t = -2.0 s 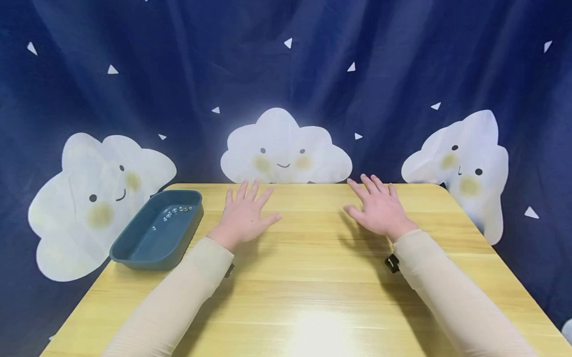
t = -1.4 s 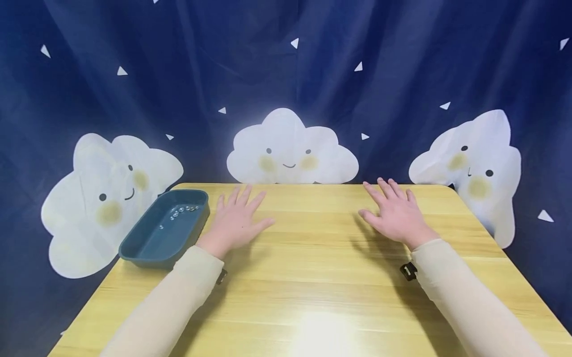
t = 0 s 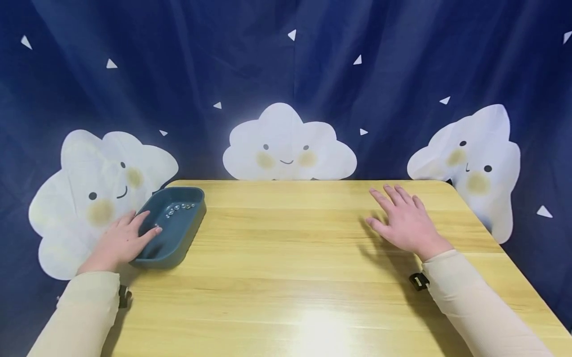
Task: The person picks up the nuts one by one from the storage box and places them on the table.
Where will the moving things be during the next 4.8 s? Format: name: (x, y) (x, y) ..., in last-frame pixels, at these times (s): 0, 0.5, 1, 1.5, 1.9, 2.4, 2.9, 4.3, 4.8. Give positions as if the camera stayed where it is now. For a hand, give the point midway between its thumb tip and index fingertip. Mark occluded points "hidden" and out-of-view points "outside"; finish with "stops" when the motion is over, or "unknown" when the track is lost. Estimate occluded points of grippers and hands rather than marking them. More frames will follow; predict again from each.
blue plastic storage box: (167, 227) (169, 227) (181, 229) (202, 233) (222, 233) (255, 236) (270, 243) (322, 268) (320, 264)
left hand: (149, 220) (152, 224) (163, 230) (184, 233) (202, 235) (230, 248) (253, 268) (289, 313) (293, 317)

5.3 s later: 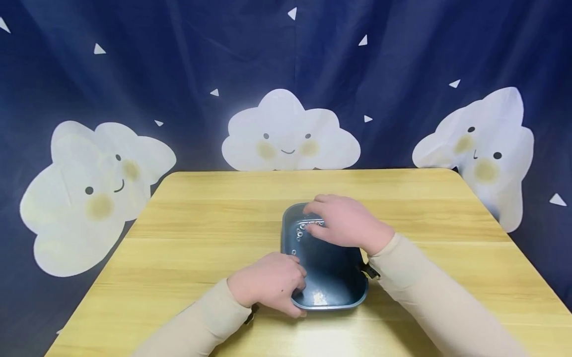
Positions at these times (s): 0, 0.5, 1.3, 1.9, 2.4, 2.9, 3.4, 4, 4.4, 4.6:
small silver nut: (293, 252) (293, 252) (294, 253) (294, 253) (297, 247) (309, 222) (354, 206) (363, 217) (366, 224) (366, 225)
right hand: (304, 223) (295, 250) (296, 258) (294, 259) (298, 254) (311, 224) (357, 207) (366, 218) (369, 224) (369, 225)

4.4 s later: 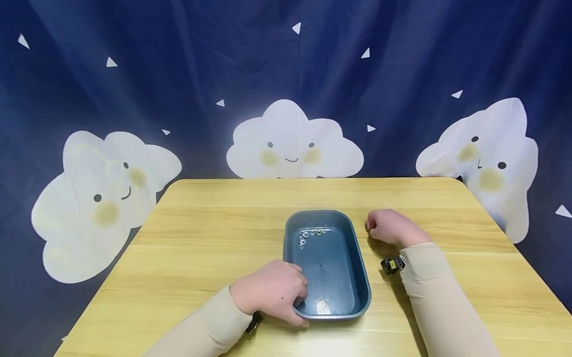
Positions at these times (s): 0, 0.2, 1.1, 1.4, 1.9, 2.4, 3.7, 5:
small silver nut: (301, 247) (301, 247) (301, 247) (301, 247) (301, 247) (301, 247) (312, 259) (328, 242)
right hand: (372, 232) (372, 233) (362, 222) (347, 222) (319, 229) (303, 249) (317, 264) (333, 243)

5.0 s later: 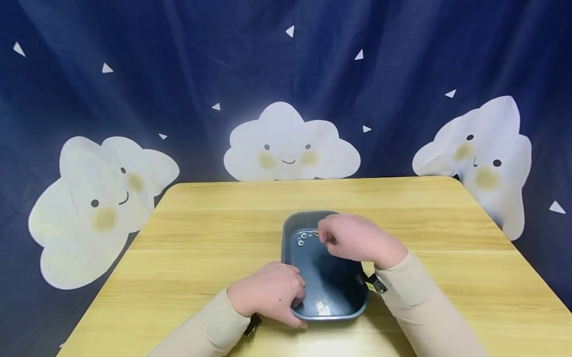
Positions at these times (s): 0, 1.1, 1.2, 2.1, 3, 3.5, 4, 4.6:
small silver nut: (324, 243) (354, 221) (355, 222) (360, 232) (362, 231) hidden hidden hidden
right hand: (329, 243) (359, 223) (359, 224) (364, 232) (364, 227) (355, 222) (334, 228) (312, 239)

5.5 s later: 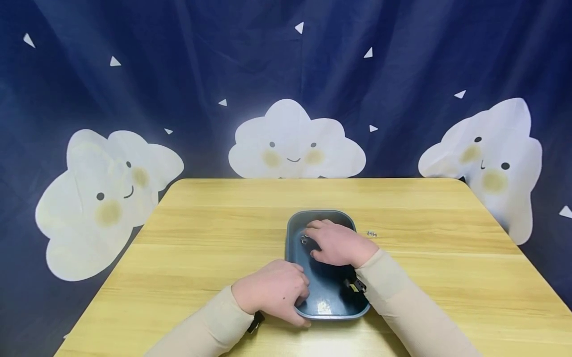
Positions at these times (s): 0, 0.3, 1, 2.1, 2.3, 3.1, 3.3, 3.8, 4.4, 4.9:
larger silver nut: (304, 241) (305, 240) (308, 245) (313, 254) (315, 256) (312, 255) (311, 252) (322, 240) (362, 214) (370, 225)
right hand: (306, 244) (305, 247) (309, 252) (315, 257) (317, 258) (313, 255) (310, 253) (324, 241) (366, 215) (373, 226)

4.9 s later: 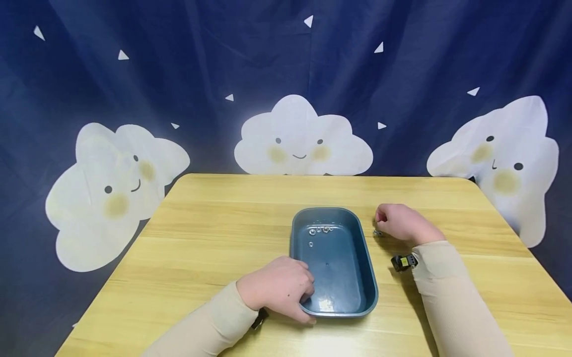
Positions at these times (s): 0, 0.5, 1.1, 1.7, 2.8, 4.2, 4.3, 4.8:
right hand: (380, 225) (379, 225) (360, 218) (331, 229) (326, 234) (337, 246) stops

